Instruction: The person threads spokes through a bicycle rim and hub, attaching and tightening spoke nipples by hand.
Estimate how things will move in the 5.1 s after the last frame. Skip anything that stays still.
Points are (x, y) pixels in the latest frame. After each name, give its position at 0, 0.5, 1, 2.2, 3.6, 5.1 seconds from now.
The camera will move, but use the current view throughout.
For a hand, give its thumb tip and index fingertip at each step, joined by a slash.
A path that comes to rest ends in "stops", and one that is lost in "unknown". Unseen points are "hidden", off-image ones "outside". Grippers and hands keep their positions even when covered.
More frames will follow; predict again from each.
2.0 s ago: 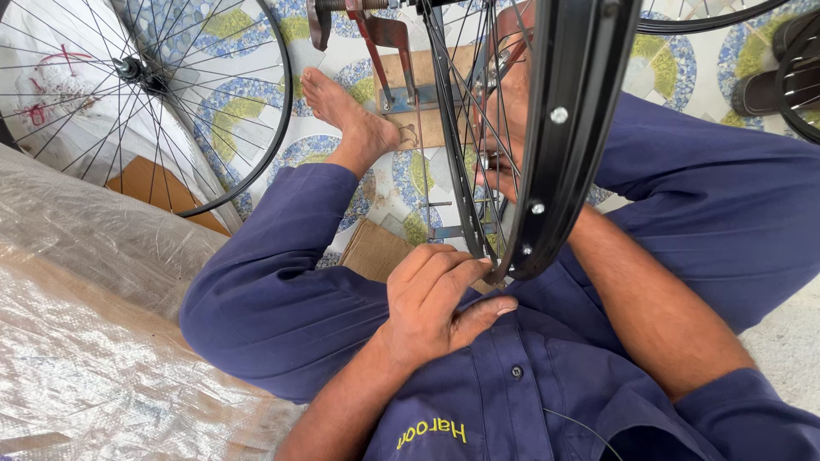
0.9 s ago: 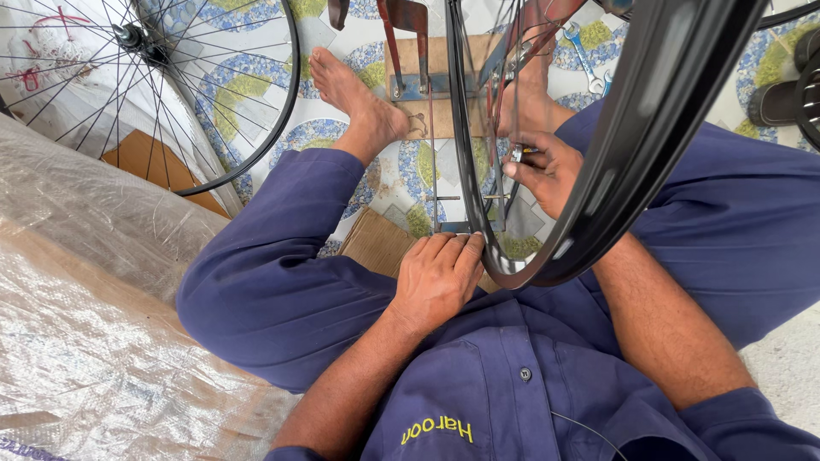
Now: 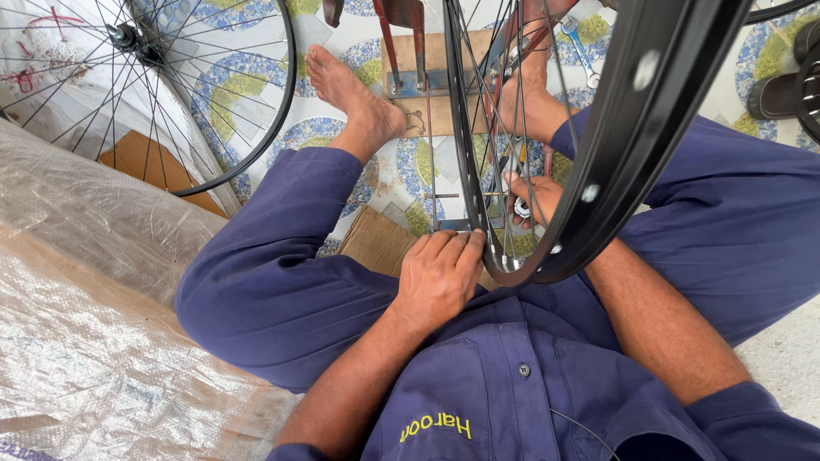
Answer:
black spoked bicycle wheel: (564, 115) (576, 114) (580, 104) (576, 100) (570, 116) (594, 96)
round silver spoke wrench: (523, 206) (512, 181) (500, 194) (498, 231) (498, 196) (493, 180)
left hand: (480, 260)/(481, 230) (465, 172)/(463, 162) (491, 169)/(489, 164) (494, 237)/(519, 218) (500, 206)/(504, 175) (491, 150)/(471, 103)
right hand: (509, 175)/(512, 207) (512, 184)/(510, 166) (507, 194)/(499, 181) (526, 271)/(532, 255) (531, 263)/(534, 244) (496, 190)/(495, 169)

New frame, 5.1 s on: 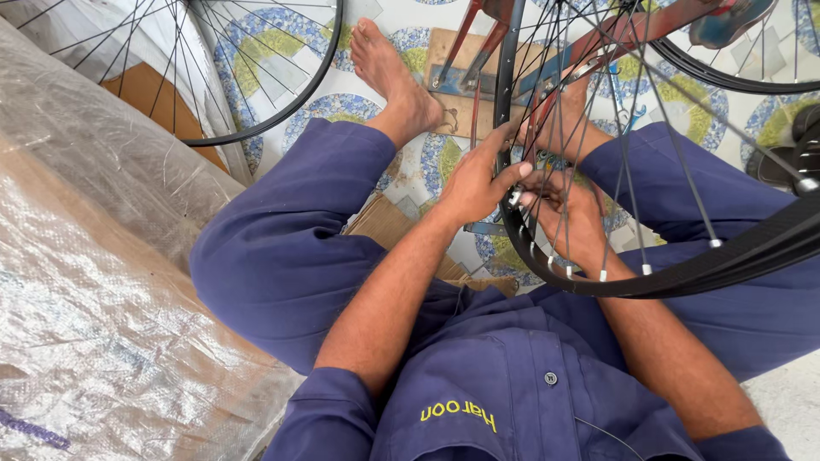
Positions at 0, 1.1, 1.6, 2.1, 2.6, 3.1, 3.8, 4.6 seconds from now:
black spoked bicycle wheel: (641, 134) (638, 131) (634, 131) (634, 131) (638, 137) (642, 125) (583, 115) (612, 145)
round silver spoke wrench: (518, 195) (521, 196) (530, 209) (549, 184) (524, 209) (525, 215) (509, 220) (545, 172)
left hand: (528, 165)/(517, 115) (535, 175)/(521, 130) (544, 191)/(527, 147) (530, 166)/(516, 118) (528, 158)/(517, 114) (525, 180)/(511, 134) (537, 185)/(527, 178) (505, 278)/(511, 246)
right hand: (519, 205)/(520, 185) (520, 201)/(518, 188) (514, 217)/(536, 200) (554, 190)/(555, 173) (533, 213)/(527, 193) (509, 228)/(523, 215) (514, 225)/(504, 210) (551, 177)/(550, 164)

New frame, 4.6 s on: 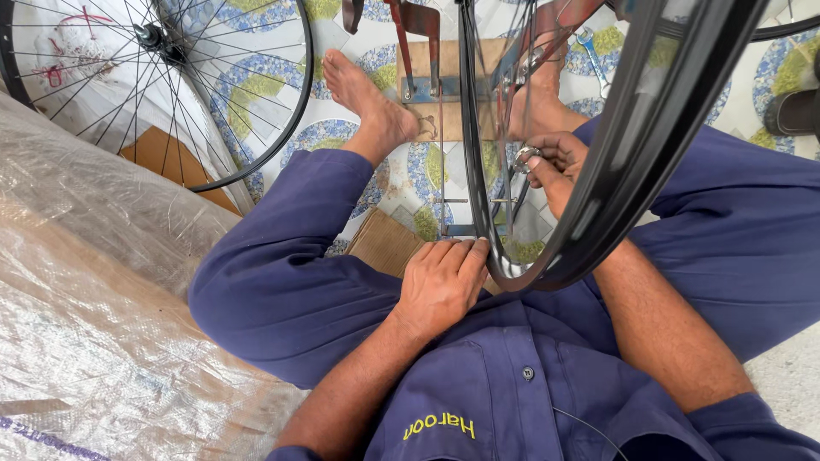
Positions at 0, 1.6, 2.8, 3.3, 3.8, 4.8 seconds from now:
black spoked bicycle wheel: (570, 122) (580, 115) (580, 115) (580, 115) (580, 116) (555, 113)
round silver spoke wrench: (528, 156) (525, 160) hidden hidden hidden (511, 199)
left hand: (485, 270)/(484, 238) (435, 189)/(427, 194) outside outside outside (496, 283)/(475, 236)
right hand: (534, 160)/(532, 147) (530, 165)/(526, 154) outside (638, 11)/outside (627, 52)/(629, 29) (513, 185)/(508, 191)

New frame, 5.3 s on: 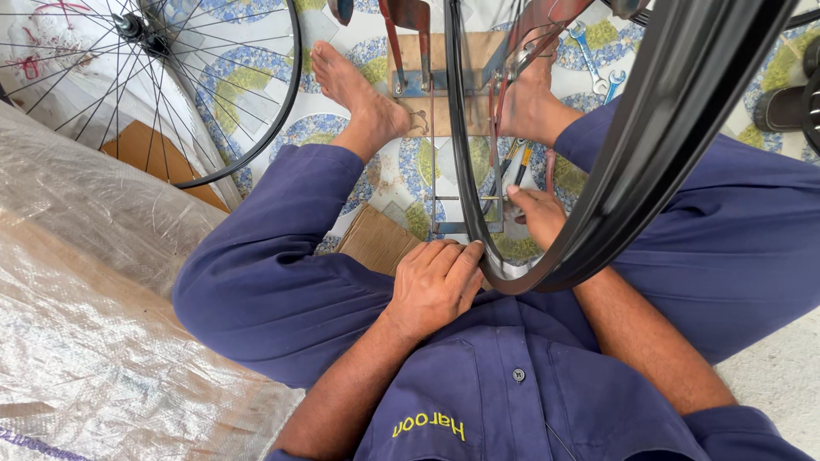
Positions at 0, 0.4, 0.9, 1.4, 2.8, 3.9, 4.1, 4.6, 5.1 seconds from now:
black spoked bicycle wheel: (570, 122) (575, 122) (588, 122) (588, 122) (583, 110) (581, 109) (582, 110) (582, 106) (598, 99)
round silver spoke wrench: (511, 207) hidden hidden hidden (495, 200) (491, 216) (490, 221) (493, 234) (499, 221)
left hand: (481, 270)/(479, 241) (481, 269)/(480, 242) (481, 268)/(480, 241) (482, 269)/(480, 242) (486, 177)/(480, 172) (478, 218)/(507, 203) (488, 228)/(506, 214) (497, 239)/(503, 217) (494, 215)/(473, 199)
right hand: (511, 191)/(507, 205) (512, 188)/(506, 199) (512, 189)/(509, 204) (513, 180)/(514, 207) (502, 198)/(498, 179) (504, 260)/(507, 242) (502, 268)/(509, 248) (514, 273)/(519, 258) (514, 222)/(504, 197)

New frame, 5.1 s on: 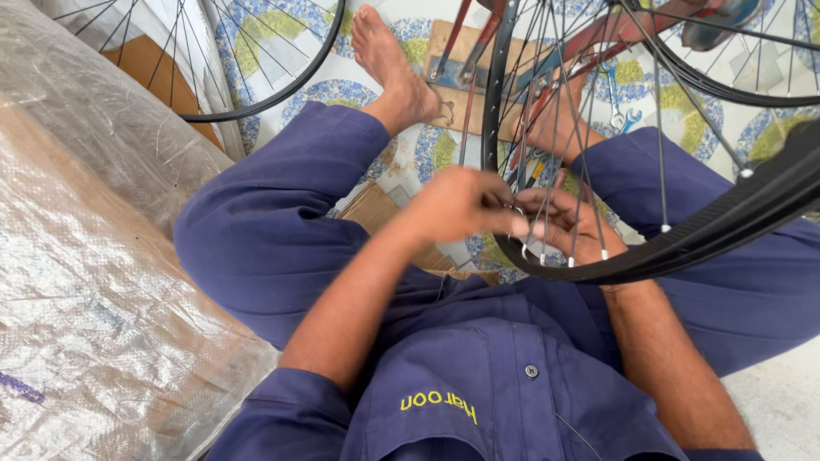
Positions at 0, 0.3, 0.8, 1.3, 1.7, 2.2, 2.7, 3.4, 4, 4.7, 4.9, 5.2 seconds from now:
black spoked bicycle wheel: (628, 128) (631, 121) (626, 122) (622, 126) (622, 124) (622, 122) (625, 120) (629, 120) (626, 125) (620, 119) (624, 116) (634, 108)
round silver spoke wrench: (516, 220) (515, 215) (523, 216) (517, 197) (523, 191) (524, 190) (517, 203) (513, 211) (511, 194) (510, 201) (522, 236) (518, 196)
left hand: (519, 212)/(496, 194) (518, 167)/(516, 158) (520, 168)/(517, 162) (521, 178)/(523, 164) (523, 183)/(529, 170) (526, 204)/(516, 183) (538, 214)/(514, 185) (505, 174)/(504, 161) (512, 161)/(510, 151) (521, 219)/(505, 190) (517, 238)/(539, 222) (534, 213)/(512, 194)
right hand: (530, 225)/(521, 199) (521, 222)/(524, 203) (534, 204)/(540, 195) (528, 191)/(529, 178) (515, 205)/(519, 194) (524, 246)/(530, 235) (525, 247)/(530, 239) (524, 227)/(513, 194) (507, 214)/(511, 182) (523, 253)/(528, 239) (530, 273)/(538, 261) (527, 250)/(531, 237)

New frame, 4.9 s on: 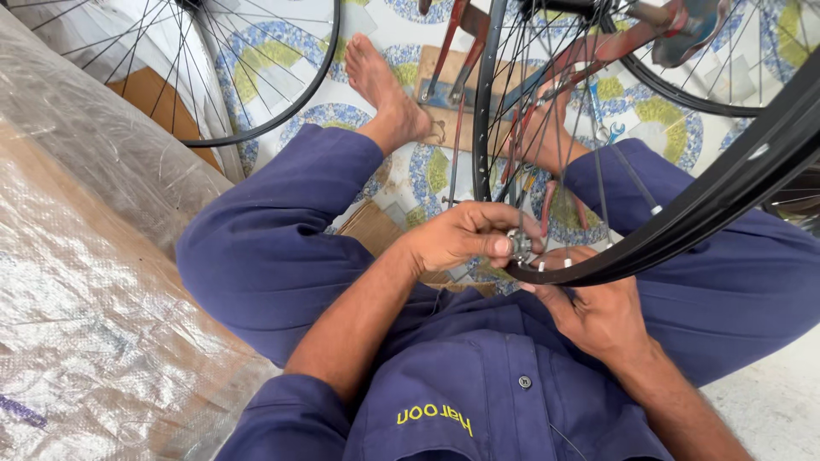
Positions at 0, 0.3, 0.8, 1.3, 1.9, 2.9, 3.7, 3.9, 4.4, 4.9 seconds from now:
black spoked bicycle wheel: (609, 128) (619, 120) (612, 135) (606, 139) (612, 136) (606, 138) (604, 140) (606, 138) (628, 121) (599, 132)
round silver spoke wrench: (518, 246) (512, 207) (511, 232) (510, 212) hidden (497, 188) (504, 214) (504, 210) (527, 246) (497, 209)
left hand: (512, 248)/(533, 231) (528, 223)/(507, 205) (504, 175)/(503, 162) (511, 183)/(509, 177) (525, 216)/(504, 194) (509, 203)/(496, 180) (510, 226)/(509, 204) (524, 221)/(502, 204) (519, 255)/(539, 232) (505, 209)/(502, 188)
right hand: (527, 281)/(534, 270) (523, 259)/(527, 246) (517, 237)/(518, 221) (513, 215)/(510, 195) (518, 258)/(520, 248) (523, 266)/(529, 251) (527, 273)/(536, 259) (522, 268)/(529, 251) (563, 291)/(572, 270) (498, 221)/(492, 196)

